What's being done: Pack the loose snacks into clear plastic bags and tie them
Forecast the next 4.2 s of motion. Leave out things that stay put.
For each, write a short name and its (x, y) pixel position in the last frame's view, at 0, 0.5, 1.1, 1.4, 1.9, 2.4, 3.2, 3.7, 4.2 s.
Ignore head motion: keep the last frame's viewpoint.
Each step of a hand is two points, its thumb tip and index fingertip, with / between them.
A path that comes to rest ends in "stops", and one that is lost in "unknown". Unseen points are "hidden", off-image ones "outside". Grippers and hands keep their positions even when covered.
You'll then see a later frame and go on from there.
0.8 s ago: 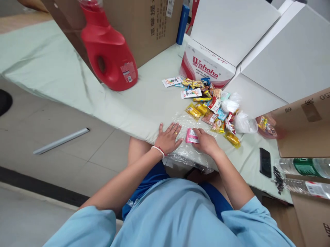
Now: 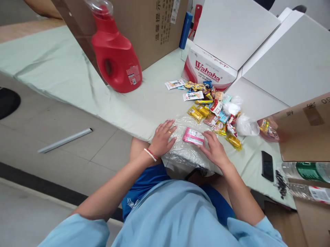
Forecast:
clear plastic bag: (189, 147) (193, 144) (193, 130) (189, 128) (187, 129) (189, 135) (191, 136) (205, 139) (200, 138)
left hand: (176, 137)/(179, 127) (167, 146)/(172, 147) (168, 117)/(170, 113) (196, 141)/(200, 137) (195, 140)/(198, 139) (180, 121)/(178, 112) (179, 130)/(175, 124) (194, 135)/(196, 138) (196, 146)/(199, 140)
right hand: (199, 146)/(201, 133) (208, 165)/(203, 163) (216, 131)/(215, 127) (200, 124)/(201, 116) (200, 135)/(195, 134) (199, 144)/(190, 140) (195, 147)/(190, 141) (196, 148)/(189, 145) (209, 143)/(211, 140)

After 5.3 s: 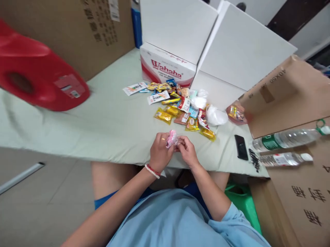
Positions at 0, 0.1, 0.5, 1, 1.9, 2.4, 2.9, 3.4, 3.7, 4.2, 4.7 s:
pink snack packets: (172, 139) (182, 140) (226, 133) (236, 115) (238, 117) stops
clear plastic bag: (173, 140) (182, 140) (226, 133) (236, 115) (238, 117) stops
clear plastic bag: hidden hidden hidden hidden (223, 110) (186, 151) (184, 159) (192, 158) (187, 159) (185, 165) (174, 166)
left hand: (172, 143)/(172, 134) (180, 151)/(187, 142) (167, 146)/(168, 138) (160, 144)/(161, 140) (159, 145)/(161, 140) (178, 160)/(176, 168) (183, 157)/(179, 160) (187, 163)/(186, 164) (180, 156)/(178, 159) (176, 157)/(174, 160) (168, 152)/(167, 157)
right hand: (178, 142)/(177, 139) (188, 143)/(182, 142) (229, 135)/(232, 132) (240, 112)/(241, 114) (228, 107)/(231, 108) (192, 150)/(193, 153) (183, 168)/(182, 172) (191, 162)/(188, 161) (195, 159)/(192, 157) (202, 153)/(201, 155) (180, 173)/(176, 171)

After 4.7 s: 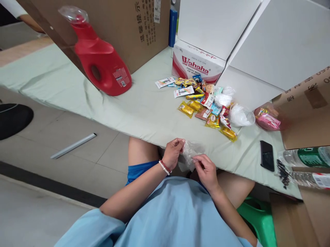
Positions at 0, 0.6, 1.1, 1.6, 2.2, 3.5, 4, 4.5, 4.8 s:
clear plastic bag: (191, 154) (201, 147) (202, 144) (191, 140) (193, 145) (190, 145) (188, 140) stops
left hand: (187, 140)/(185, 145) (181, 134)/(178, 138) (180, 133)/(177, 134) (177, 134)/(173, 134) (172, 126)/(168, 126) (179, 135)/(181, 124) stops
right hand: (195, 161)/(192, 159) (225, 159)/(226, 157) (232, 150)/(231, 149) (196, 134)/(195, 135) (179, 161)/(179, 161) (209, 128)/(208, 123) (201, 92)/(203, 91) unknown

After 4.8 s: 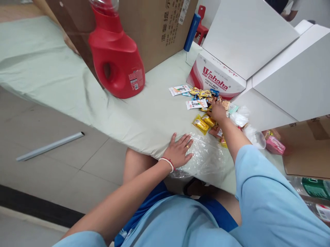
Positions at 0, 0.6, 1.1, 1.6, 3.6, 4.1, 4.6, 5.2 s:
long yellow snack bar: (207, 110) (202, 153) (205, 154) (208, 173) hidden hidden (239, 182) (197, 149)
long yellow snack bar: hidden (218, 158) (230, 155) (220, 174) hidden hidden (272, 197) (245, 150)
left hand: (193, 154)/(194, 141) (195, 159)/(193, 138) (195, 163)/(194, 139) (195, 157)/(194, 139) (185, 148)/(192, 133) (188, 152)/(190, 134) stops
right hand: (208, 112)/(212, 103) (206, 158)/(201, 148) (214, 150)/(215, 147) (211, 177)/(204, 167) unknown

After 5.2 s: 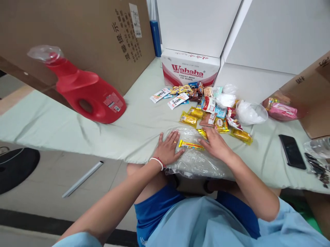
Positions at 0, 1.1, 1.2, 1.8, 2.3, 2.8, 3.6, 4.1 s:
clear plastic bag: (196, 156) (196, 156) (196, 156) (196, 156) (196, 156) (194, 153) (195, 143) (198, 143)
long yellow snack bar: (191, 145) (190, 149) (195, 149) (195, 149) (195, 149) (195, 149) (195, 149) (201, 150)
long yellow snack bar: (203, 134) (183, 148) (187, 145) (187, 145) (187, 145) (187, 145) (187, 145) (198, 144)
small dark blue and yellow snack bar: (200, 104) (200, 104) (200, 104) (200, 103) (193, 146) (195, 144) (195, 144) (200, 146)
left hand: (184, 150)/(181, 134) (178, 146)/(181, 134) (178, 145)/(181, 134) (179, 145)/(181, 134) (176, 146)/(179, 135) (170, 164)/(174, 161) (181, 146)/(187, 142) (193, 147)/(195, 145)
right hand: (199, 139)/(200, 129) (192, 149)/(191, 138) (197, 134)/(196, 127) (201, 108)/(201, 103) (203, 150)/(198, 143) (215, 172)/(208, 169) (206, 130)/(204, 126) (197, 128)/(196, 130)

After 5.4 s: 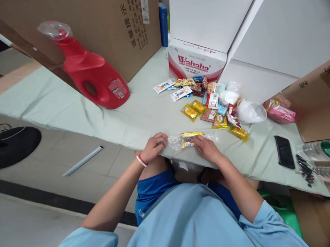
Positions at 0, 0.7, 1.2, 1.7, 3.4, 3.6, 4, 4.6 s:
clear plastic bag: (187, 141) (198, 137) (199, 137) (187, 136) hidden (292, 104) stops
long yellow snack bar: (189, 143) (194, 136) (198, 139) (187, 137) hidden (291, 104) stops
long yellow snack bar: (192, 134) (193, 132) (196, 133) (187, 133) hidden (292, 102) stops
small dark blue and yellow snack bar: (188, 139) (194, 138) (199, 137) (187, 136) hidden hidden hidden hidden
crumpled whitish plastic bags: (249, 111) (249, 111) (249, 111) (249, 111) (249, 111) (249, 111) (249, 111) (219, 136)
left hand: (166, 142)/(168, 145) (195, 143)/(195, 137) (195, 148)/(197, 137) (182, 143)/(185, 134) (186, 144)/(191, 139) (186, 145)/(191, 140) (187, 145)/(190, 141) (186, 146)/(189, 145)
right hand: (196, 144)/(189, 143) (196, 147)/(191, 147) (214, 136)/(215, 137) (192, 134)/(190, 135) unknown

